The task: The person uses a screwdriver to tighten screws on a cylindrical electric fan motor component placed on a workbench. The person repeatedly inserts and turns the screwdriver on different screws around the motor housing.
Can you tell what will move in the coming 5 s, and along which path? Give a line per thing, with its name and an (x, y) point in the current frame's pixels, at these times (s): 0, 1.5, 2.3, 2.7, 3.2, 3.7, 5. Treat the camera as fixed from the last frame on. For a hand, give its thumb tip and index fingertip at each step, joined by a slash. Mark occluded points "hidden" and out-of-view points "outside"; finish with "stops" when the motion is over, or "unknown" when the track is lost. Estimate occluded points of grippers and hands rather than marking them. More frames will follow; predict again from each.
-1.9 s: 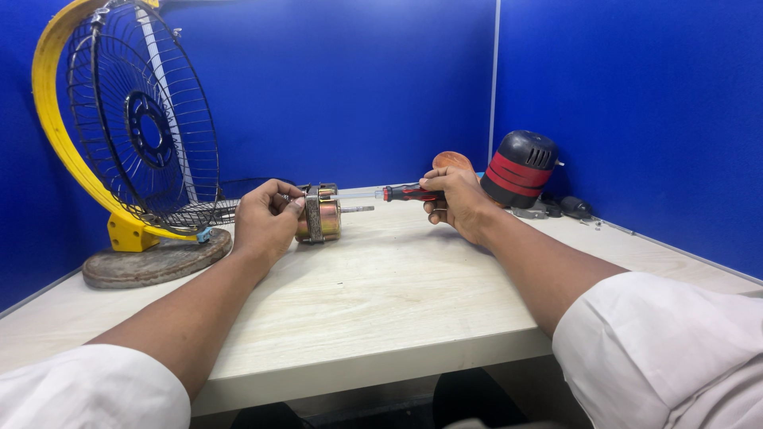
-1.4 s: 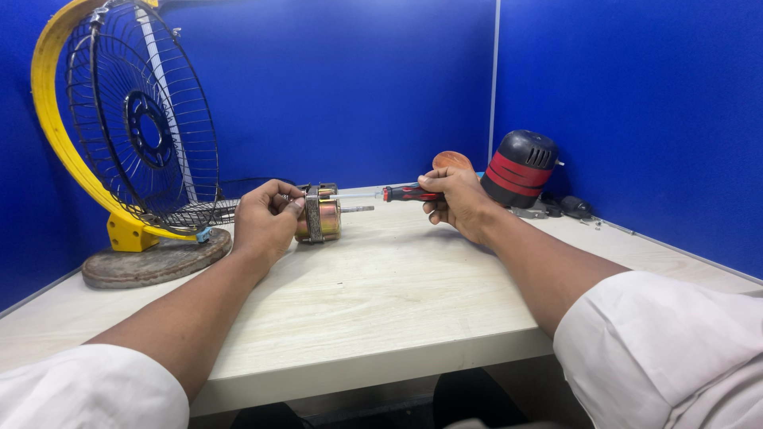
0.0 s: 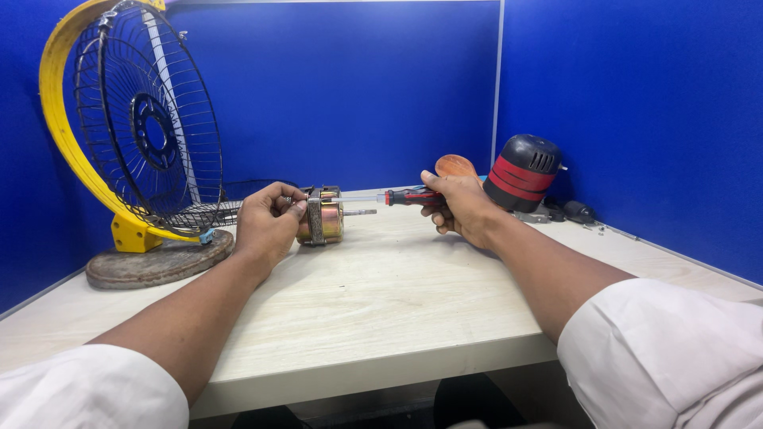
right hand: (425, 176)/(426, 198) (429, 183)/(426, 183) (426, 173)/(423, 194) (427, 185)/(426, 182) (425, 185)/(424, 190) (426, 181)/(424, 192) (424, 177)/(423, 197)

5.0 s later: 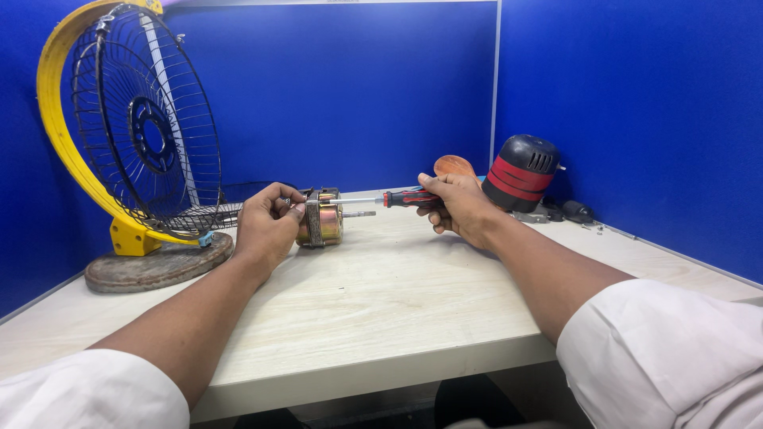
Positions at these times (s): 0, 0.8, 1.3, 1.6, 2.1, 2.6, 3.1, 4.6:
right hand: (423, 177)/(421, 197) (419, 179)/(420, 193) (420, 183)/(421, 187) (420, 176)/(420, 194) (423, 172)/(423, 194) (421, 206)/(417, 189) (424, 206)/(418, 186) (418, 187)/(416, 192)

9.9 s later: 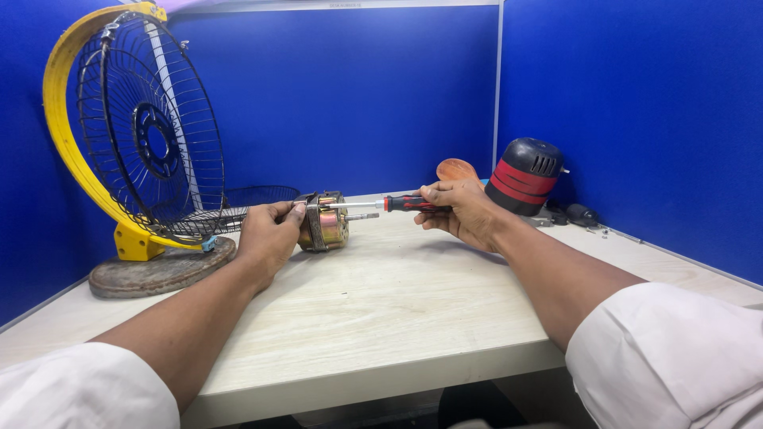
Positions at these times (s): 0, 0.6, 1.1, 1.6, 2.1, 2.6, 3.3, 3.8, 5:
red and black screwdriver: (391, 204) (392, 204) (400, 202) (420, 197) (416, 216) (413, 221) (432, 226) stops
cylindrical metal fan motor: (322, 222) (323, 223) (324, 222) (325, 222) (324, 223) (328, 221) (341, 224) (336, 229) (333, 228)
left hand: (301, 206)/(308, 212) (303, 210)/(306, 212) (305, 207)/(309, 209) (305, 195)/(308, 211) (302, 201)/(310, 210) (316, 203)/(320, 206) (327, 226)/(328, 192) (321, 251)/(317, 201) (318, 226)/(327, 201)
right hand: (422, 186)/(414, 199) (425, 187)/(419, 209) (431, 185)/(430, 193) (440, 198)/(445, 191) (426, 226)/(439, 208) (426, 233)/(437, 212) (355, 225)/(363, 212) (351, 254)/(353, 199) (374, 215)/(382, 196)

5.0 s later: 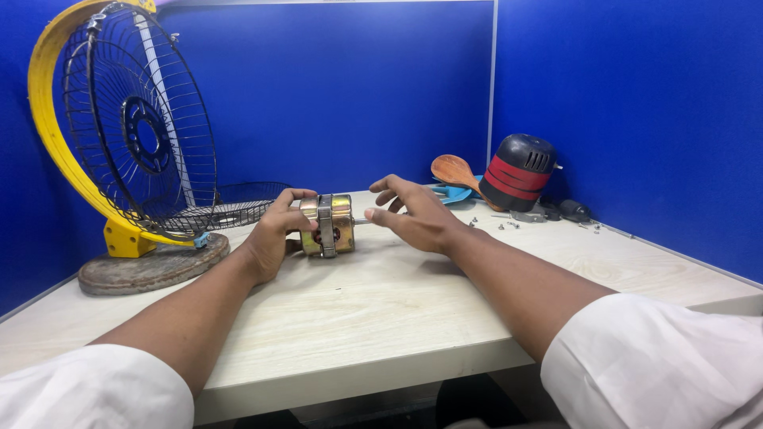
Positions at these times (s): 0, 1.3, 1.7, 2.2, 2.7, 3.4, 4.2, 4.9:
long metal screw: (500, 216) (502, 216) (507, 192) (510, 197) (505, 210) (476, 199) (533, 187) (463, 205)
left hand: (310, 224)/(320, 198) (315, 201)/(323, 205) stops
right hand: (367, 212)/(376, 193) (508, 218)/(503, 209) (515, 194)/(510, 185) (519, 206)/(514, 200) (513, 222)/(508, 212) (485, 204)/(483, 194) (529, 198)/(535, 186) (459, 209)/(463, 217)

